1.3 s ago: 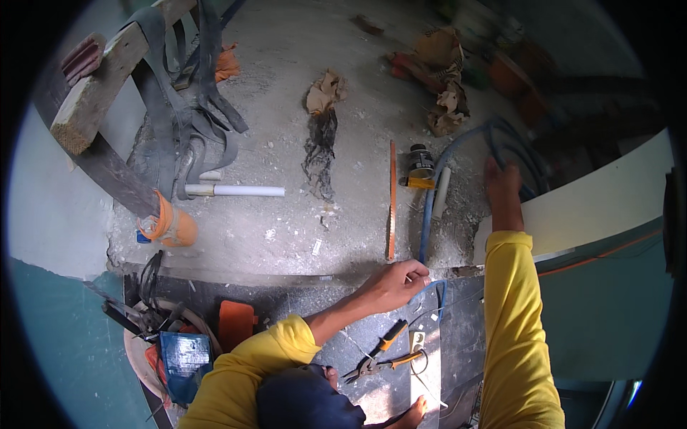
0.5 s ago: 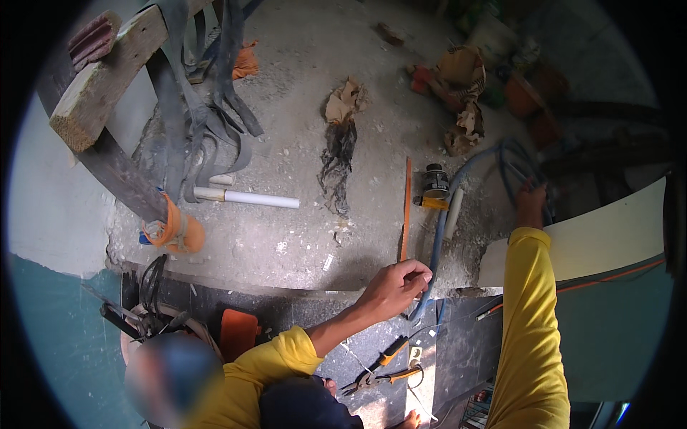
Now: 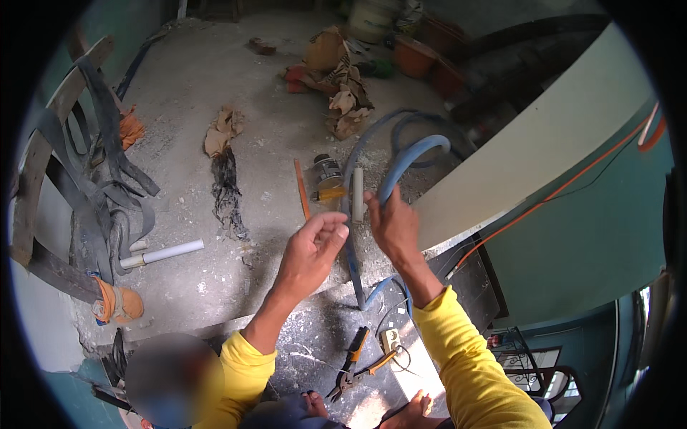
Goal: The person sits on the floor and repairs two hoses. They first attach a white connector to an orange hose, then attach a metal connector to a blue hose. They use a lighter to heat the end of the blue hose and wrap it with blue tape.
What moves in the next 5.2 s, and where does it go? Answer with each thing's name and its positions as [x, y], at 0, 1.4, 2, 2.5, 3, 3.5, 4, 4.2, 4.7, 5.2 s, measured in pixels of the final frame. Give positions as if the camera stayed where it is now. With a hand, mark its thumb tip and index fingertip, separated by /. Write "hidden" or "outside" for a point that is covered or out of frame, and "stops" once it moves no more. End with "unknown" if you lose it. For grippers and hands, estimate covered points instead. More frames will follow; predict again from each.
blue hose: [399, 166] [391, 173] [385, 181] [377, 162] [377, 196] [361, 260] [328, 274] [314, 309] [305, 315] [337, 264]
white pipe sleeve connector: hidden [463, 124] [463, 124] [462, 103] [487, 88] [427, 112] [300, 267] [290, 291] [294, 311] [295, 315]
left hand: [343, 231]/[342, 219] [391, 145]/[386, 140] [400, 136]/[397, 128] [403, 93]/[396, 94] [346, 196]/[357, 214] [276, 74]/[296, 115] [250, 261]/[260, 265] [270, 288]/[272, 285] [298, 326]/[284, 311] [303, 329]/[286, 318]
right hand: [368, 196]/[384, 193] [425, 321]/[414, 312] [451, 307]/[446, 305] [490, 176]/[479, 175] [436, 105]/[411, 105] [216, 358]/[216, 321] [296, 314]/[289, 312] [322, 277]/[315, 255] [314, 297]/[313, 270] [313, 299]/[314, 293]

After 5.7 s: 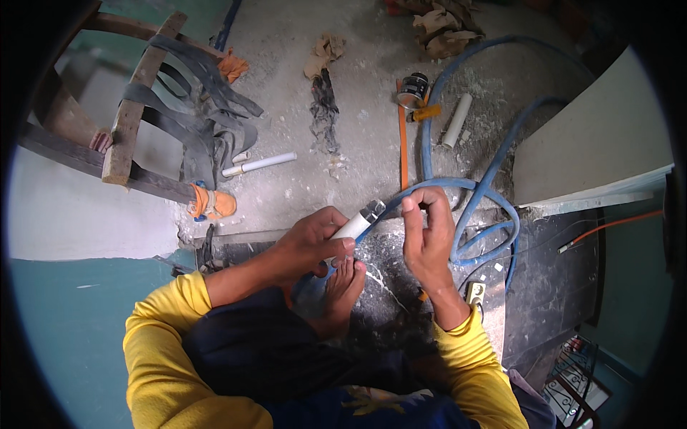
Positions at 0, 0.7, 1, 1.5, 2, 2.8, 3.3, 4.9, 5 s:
blue hose: [403, 195] [422, 189] [407, 200] [405, 203] [426, 196] [426, 197] [426, 196] [415, 204] [375, 227]
white pipe sleeve connector: [349, 231] [352, 237] [353, 250] [348, 251] [340, 247] [342, 242] [348, 231] [359, 243] [336, 212]
left hand: [353, 242]/[349, 234] [355, 252]/[358, 239] [354, 266]/[359, 247] [350, 270]/[356, 249] [334, 255]/[347, 245] [330, 224]/[352, 243] [337, 215]/[359, 229] [354, 250]/[349, 244] [334, 219]/[335, 217]
right hand: [403, 204]/[408, 202] [389, 233]/[383, 218] [403, 219]/[399, 217] [386, 244]/[382, 233] [395, 221]/[383, 216] [373, 231]/[369, 215] [380, 210]/[375, 207] [398, 240]/[400, 230] [441, 262]/[439, 255]

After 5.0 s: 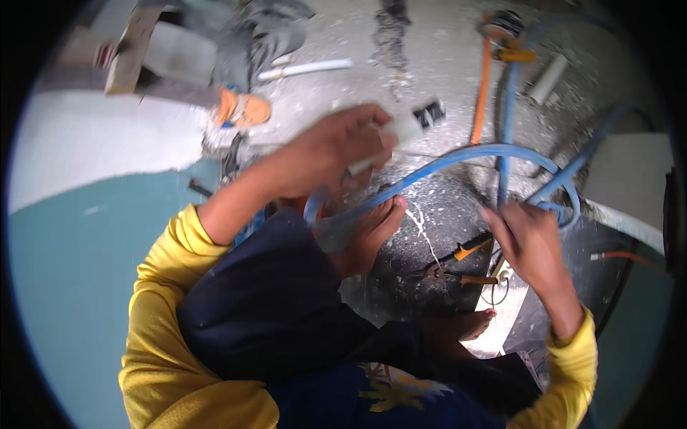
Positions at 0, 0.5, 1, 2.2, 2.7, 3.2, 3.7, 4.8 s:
blue hose: [440, 164] [384, 235] [397, 215] [455, 172] [366, 239] [364, 243] [369, 246] [361, 266]
white pipe sleeve connector: [395, 134] [210, 196] [339, 233] [336, 234] [318, 210] [324, 218] [307, 220] [312, 217]
red utility knife: hidden hidden hidden [202, 221] [367, 187] [368, 203] [449, 144] [363, 194]
left hand: [390, 142]/[390, 140] [196, 192]/[227, 171] [336, 230]/[354, 225] [330, 219]/[347, 216] [302, 207]/[331, 197] [309, 210]/[340, 197] [295, 218]/[324, 216] [301, 205]/[321, 212]
right hand: [498, 228]/[499, 218] [556, 346]/[552, 341] [419, 312]/[409, 297] [227, 265]/[199, 212] [372, 212]/[372, 174] [384, 221]/[372, 188] [442, 167]/[440, 136] [372, 207]/[374, 180]

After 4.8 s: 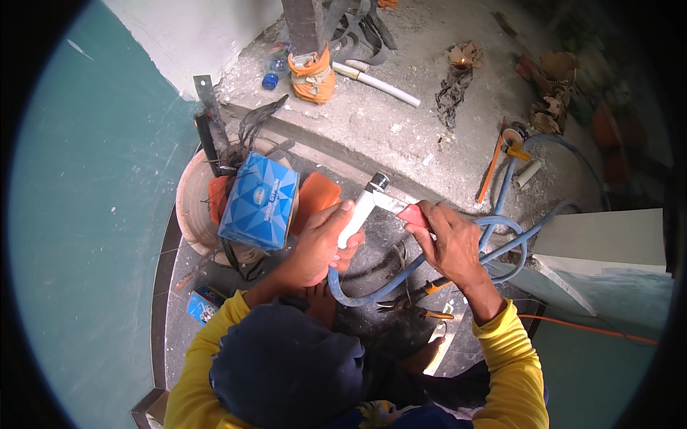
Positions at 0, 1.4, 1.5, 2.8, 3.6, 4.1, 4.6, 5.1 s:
blue hose: [403, 277] [402, 270] [402, 270] [423, 263] [403, 261] [434, 241] [422, 247] [398, 255]
white pipe sleeve connector: [355, 219] [371, 254] [375, 256] [369, 233] [389, 241] [380, 257] [364, 269] [340, 260]
red utility knife: [408, 212] [405, 247] [402, 241] [450, 179] [430, 191] [479, 166] [466, 176] [440, 197]
left hand: [350, 202]/[365, 217] [378, 241]/[381, 254] [381, 245]/[386, 254] [362, 225]/[378, 227] [383, 235]/[388, 258] [382, 258]/[388, 265] [385, 248]/[398, 241] [363, 216]/[375, 221]
right hand: [414, 226]/[424, 203] [419, 243]/[414, 231] [416, 242]/[417, 230] [422, 193]/[426, 185] [406, 200]/[416, 211] [456, 175]/[449, 189] [445, 190]/[428, 195] [404, 214]/[405, 195]

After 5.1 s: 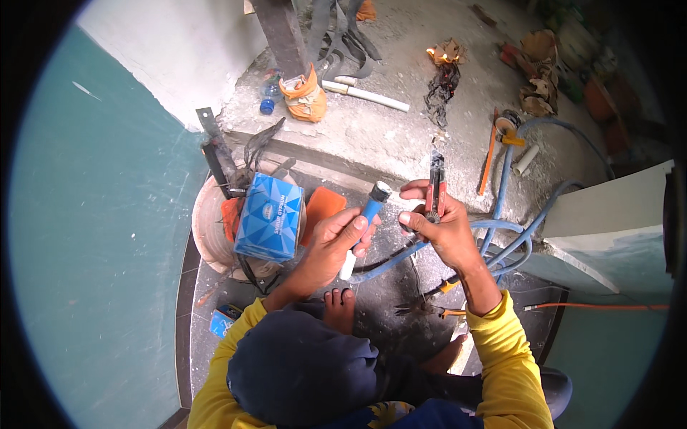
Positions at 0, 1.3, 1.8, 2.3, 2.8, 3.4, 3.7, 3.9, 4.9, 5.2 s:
blue hose: [403, 254] [398, 266] [408, 267] [401, 258] [401, 251] [395, 250] [385, 234] [393, 247] [377, 223] [378, 223]
white pipe sleeve connector: [348, 265] [354, 282] [353, 283] [341, 284] hidden hidden hidden hidden hidden hidden
red utility knife: [436, 193] [413, 222] [431, 201] [420, 217] [431, 226] [440, 209] [429, 215] [435, 200] [384, 241] [386, 241]
left hand: [364, 220]/[377, 224] [382, 232]/[388, 236] [380, 226]/[393, 230] [377, 230]/[385, 215] [386, 247]/[394, 226] [384, 240]/[391, 229] [384, 245]/[387, 230] [384, 241]/[386, 234] [367, 240]/[374, 233] [368, 240]/[375, 234]
right hand: [403, 214]/[403, 197] [400, 217]/[408, 198] [417, 209]/[428, 195] [411, 232]/[421, 202] [428, 241]/[436, 214] [416, 233]/[415, 212] [396, 233]/[400, 214] [402, 219]/[404, 208] [377, 256]/[394, 231] [378, 257]/[395, 232]

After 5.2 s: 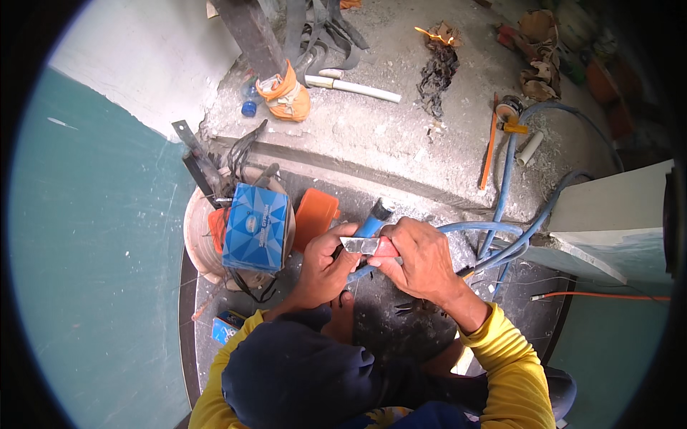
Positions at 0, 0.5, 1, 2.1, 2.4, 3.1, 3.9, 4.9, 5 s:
blue hose: [369, 227] [372, 221] [385, 286] [385, 279] [384, 278] [383, 276] [377, 276] [374, 271] [375, 271]
white pipe sleeve connector: hidden hidden [341, 294] [340, 287] [344, 278] [341, 285] hidden hidden hidden
red utility knife: [379, 247] [382, 242] [389, 226] [388, 226] [383, 232] [387, 226] [380, 233] stops
left hand: [359, 246]/[367, 239] [361, 241]/[369, 232] [356, 226]/[370, 233] [357, 226]/[369, 233] [355, 226]/[371, 225] [364, 227]/[374, 230] [361, 232]/[366, 244] [365, 238]/[364, 241] [365, 238]/[365, 241]
right hand: [371, 264]/[388, 236] [374, 258]/[388, 238] [381, 243]/[397, 219] [391, 237]/[390, 232] [384, 247]/[388, 239] [385, 241]/[390, 225] [382, 249]/[387, 236] [383, 251]/[392, 243] [382, 252]/[392, 243]

